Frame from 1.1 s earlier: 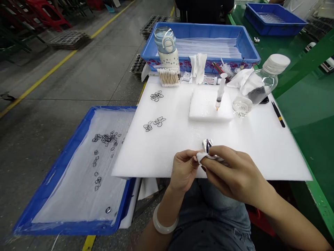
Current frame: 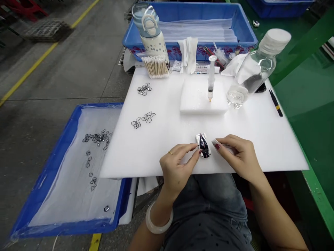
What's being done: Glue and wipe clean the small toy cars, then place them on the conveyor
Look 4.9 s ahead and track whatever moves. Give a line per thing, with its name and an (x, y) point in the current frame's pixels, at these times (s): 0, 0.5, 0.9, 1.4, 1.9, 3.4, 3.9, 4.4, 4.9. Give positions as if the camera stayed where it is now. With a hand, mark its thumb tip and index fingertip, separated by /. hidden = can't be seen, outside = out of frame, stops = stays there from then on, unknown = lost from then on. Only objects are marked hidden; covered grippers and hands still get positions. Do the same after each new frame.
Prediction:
white wiping cloth: (219, 144) (216, 147) (216, 147) (215, 147) (216, 145) (244, 132) stops
left hand: (200, 152)/(201, 146) (205, 150)/(204, 143) (200, 150)/(200, 140) (199, 149)/(200, 141) (201, 155)/(205, 136) (203, 150)/(203, 142) stops
right hand: (217, 145)/(212, 143) (211, 147)/(209, 147) (210, 146)/(209, 147) (209, 146)/(210, 147) (214, 144)/(212, 145) (230, 149)/(224, 143) (216, 158)/(209, 152) stops

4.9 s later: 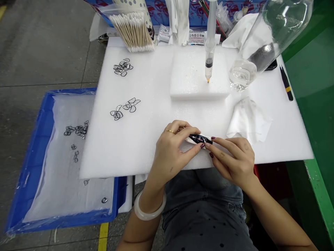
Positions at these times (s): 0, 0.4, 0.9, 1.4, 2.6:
left hand: (200, 142)/(200, 134) (201, 144)/(199, 132) (200, 144)/(199, 132) (199, 143)/(199, 133) (175, 132)/(181, 123)
right hand: (214, 152)/(205, 144) (214, 150)/(208, 142) (211, 150)/(206, 142) (211, 151)/(206, 141) (225, 144)/(223, 132)

